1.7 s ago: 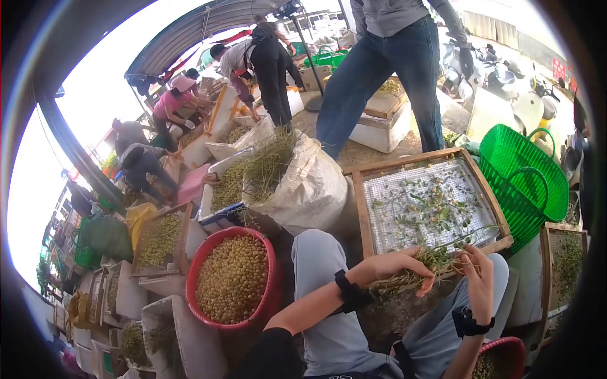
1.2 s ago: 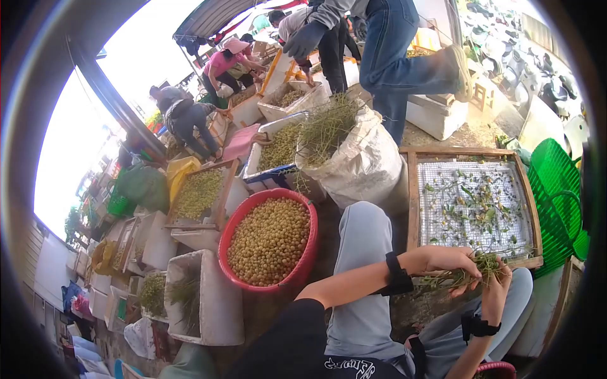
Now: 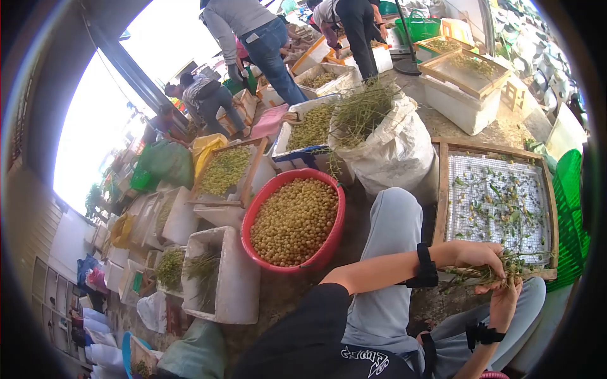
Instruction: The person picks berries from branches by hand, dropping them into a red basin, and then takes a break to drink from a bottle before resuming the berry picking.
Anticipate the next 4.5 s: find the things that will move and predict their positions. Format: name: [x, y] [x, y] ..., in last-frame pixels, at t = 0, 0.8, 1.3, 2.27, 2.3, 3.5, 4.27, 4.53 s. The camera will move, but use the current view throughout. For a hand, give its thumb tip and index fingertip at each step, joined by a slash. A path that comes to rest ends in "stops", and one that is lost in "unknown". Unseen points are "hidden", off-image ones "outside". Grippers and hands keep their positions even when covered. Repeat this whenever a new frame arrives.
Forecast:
leafy berry branch bunch: [498, 268] [496, 260] [497, 261] [500, 253] [500, 253] [498, 253] [504, 249] [500, 249]
left hand: [502, 276]/[491, 285] [503, 264]/[495, 274] [505, 276]/[497, 271] [504, 272]/[500, 268] [504, 272]/[501, 268] [498, 272]/[494, 264] [503, 264]/[501, 265] [498, 261]/[496, 262]
right hand: [509, 281]/[510, 273] [535, 286]/[537, 278] [498, 283]/[497, 282] [503, 277]/[501, 277] [503, 277]/[500, 278] [497, 279]/[501, 276] [550, 320]/[550, 315] unknown

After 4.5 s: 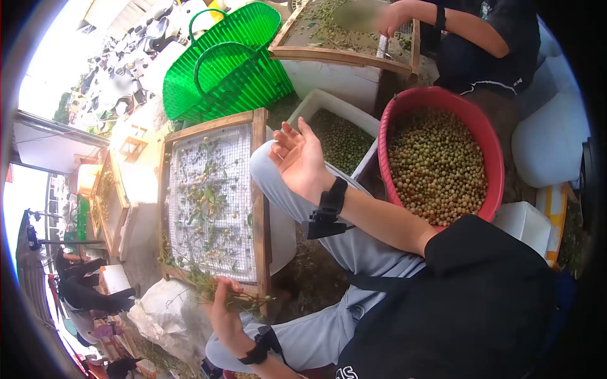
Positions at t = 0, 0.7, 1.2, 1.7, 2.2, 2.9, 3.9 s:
leafy berry branch bunch: [209, 286] [203, 264] [199, 269] [206, 289] [195, 289] [195, 285] [221, 278]
left hand: [221, 283]/[224, 282] [217, 285]/[227, 283] [212, 276]/[222, 275] [213, 290]/[223, 292] [202, 291]/[214, 292] [209, 294]/[212, 283] [224, 284]/[236, 287]
right hand: [303, 117]/[287, 124] [210, 266]/[212, 273] [216, 255]/[216, 259] [211, 235]/[214, 237] [226, 162]/[224, 160] [186, 266]/[184, 265] [210, 273]/[204, 267]

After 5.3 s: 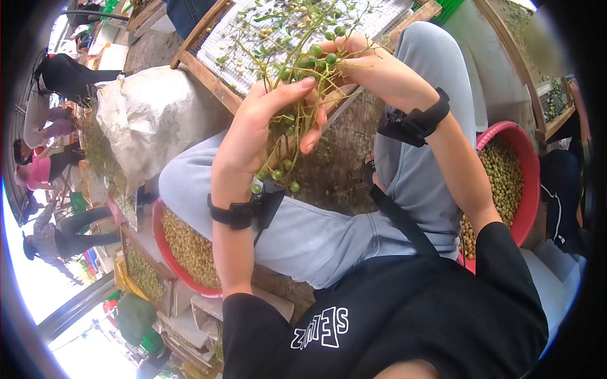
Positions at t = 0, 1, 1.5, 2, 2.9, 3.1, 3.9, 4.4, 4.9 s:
leafy berry branch bunch: [300, 81] [258, 91] [273, 73] [286, 72] [284, 65] stops
plastic drink bottle with gold and red label: hidden hidden hidden hidden hidden hidden [267, 299] [312, 365] outside
white bottle cap: hidden hidden hidden hidden hidden hidden [266, 274] [302, 350] [235, 361]
left hand: [302, 78]/[316, 105] [294, 93]/[309, 121] [299, 81]/[307, 83] [191, 97]/[211, 89] unknown
right hand: [320, 61]/[307, 61] [322, 71]/[308, 84] [336, 32]/[332, 48] [323, 64]/[332, 72] unknown

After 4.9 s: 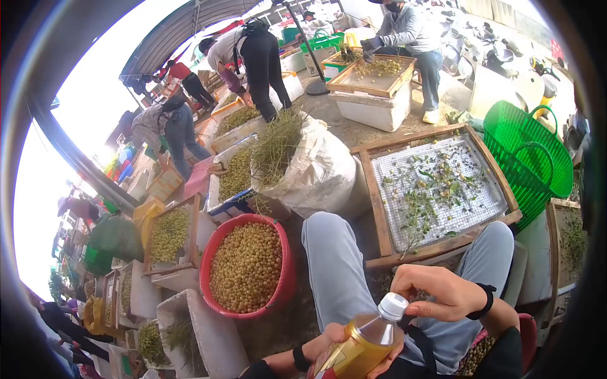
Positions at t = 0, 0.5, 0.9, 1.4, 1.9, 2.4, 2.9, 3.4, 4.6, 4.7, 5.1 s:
plastic drink bottle with gold and red label: [358, 351] [383, 329] [390, 336] [373, 302] [384, 296] [381, 297] [372, 296] [348, 283] [348, 335] [357, 331] [372, 315]
white bottle cap: [393, 305] [411, 288] [430, 287] [450, 226] [451, 229] [447, 228] [445, 227] [451, 240] [373, 319] [378, 310] hidden
left hand: [342, 338]/[395, 350] [406, 338]/[392, 309] [387, 338]/[415, 318] [404, 310]/[380, 279] [418, 313]/[394, 285] [411, 308]/[389, 283] [402, 311]/[379, 276] [369, 284]/[343, 267] [345, 356]/[378, 328] [357, 345]/[381, 329] [388, 325]/[381, 294]
right hand: [404, 316]/[402, 299] [398, 291]/[420, 292] [434, 314]/[442, 287] [458, 211]/[454, 208] [460, 211]/[452, 210] [452, 227]/[447, 212] [447, 226]/[441, 217] [449, 223]/[441, 231] [391, 323]/[372, 310] [386, 319]/[377, 301] [377, 287]/[368, 273]

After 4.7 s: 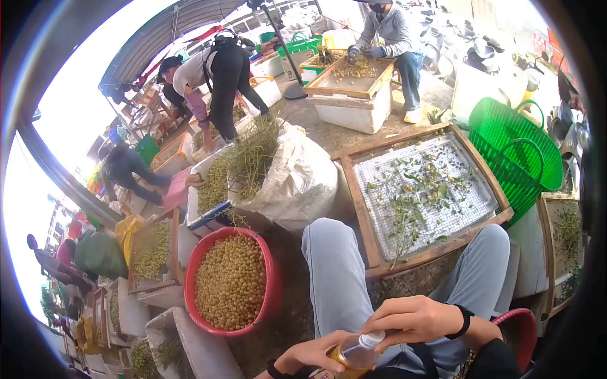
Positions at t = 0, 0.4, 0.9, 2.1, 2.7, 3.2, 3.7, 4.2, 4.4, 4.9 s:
leafy berry branch bunch: [405, 218] [405, 218] [405, 218] [405, 218] [405, 218] [407, 216] [409, 213] [393, 264] [407, 261] [413, 258]
plastic drink bottle with gold and red label: [351, 360] [366, 340] [369, 336] [310, 294] hidden hidden hidden hidden hidden hidden
left hand: [352, 375]/[377, 353] [383, 348]/[374, 315] [396, 347]/[388, 314] [313, 302]/[300, 274] [342, 318]/[331, 309] [331, 308]/[324, 304] [376, 255]/[364, 224] [439, 217]/[435, 214] [438, 220]/[435, 218] [427, 217]/[425, 215]
right hand: [382, 346]/[370, 328] [370, 312]/[359, 297] [368, 308]/[354, 299] [328, 272]/[330, 263] [412, 261]/[414, 259] [414, 240]/[424, 243] [423, 191]/[430, 199] [450, 208]/[446, 219] [447, 210]/[445, 215] [435, 211]/[439, 216]

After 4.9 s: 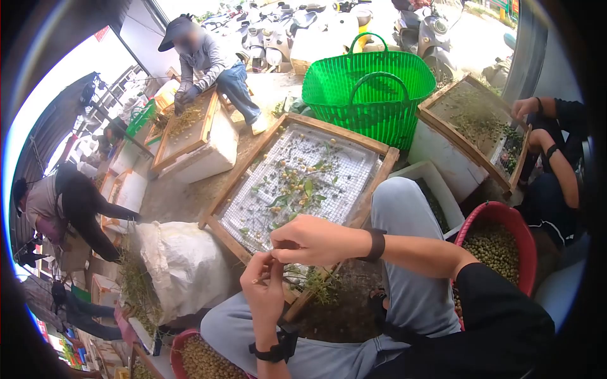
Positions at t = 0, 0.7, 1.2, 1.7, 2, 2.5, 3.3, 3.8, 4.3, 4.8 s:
leafy berry branch bunch: [311, 281] [312, 291] [303, 290] [300, 286] [302, 288] [301, 287] [309, 281] [304, 278] [299, 267] [282, 262]
left hand: [279, 257]/[278, 255] [277, 260]/[277, 260] [272, 263]/[275, 264] [254, 260]/[259, 260] [253, 256]/[258, 258] [245, 260]/[252, 265] [242, 254]/[250, 259] [254, 257]/[257, 258] [276, 259]/[277, 252] [251, 262]/[249, 256]
right hand: [277, 254]/[290, 249] [276, 254]/[288, 254] [274, 261]/[282, 255] [291, 206]/[295, 200] [333, 112]/[344, 121] [415, 150]/[419, 169] [413, 169]/[414, 164] [290, 260]/[287, 255] [294, 250]/[294, 251] [377, 158]/[374, 151]

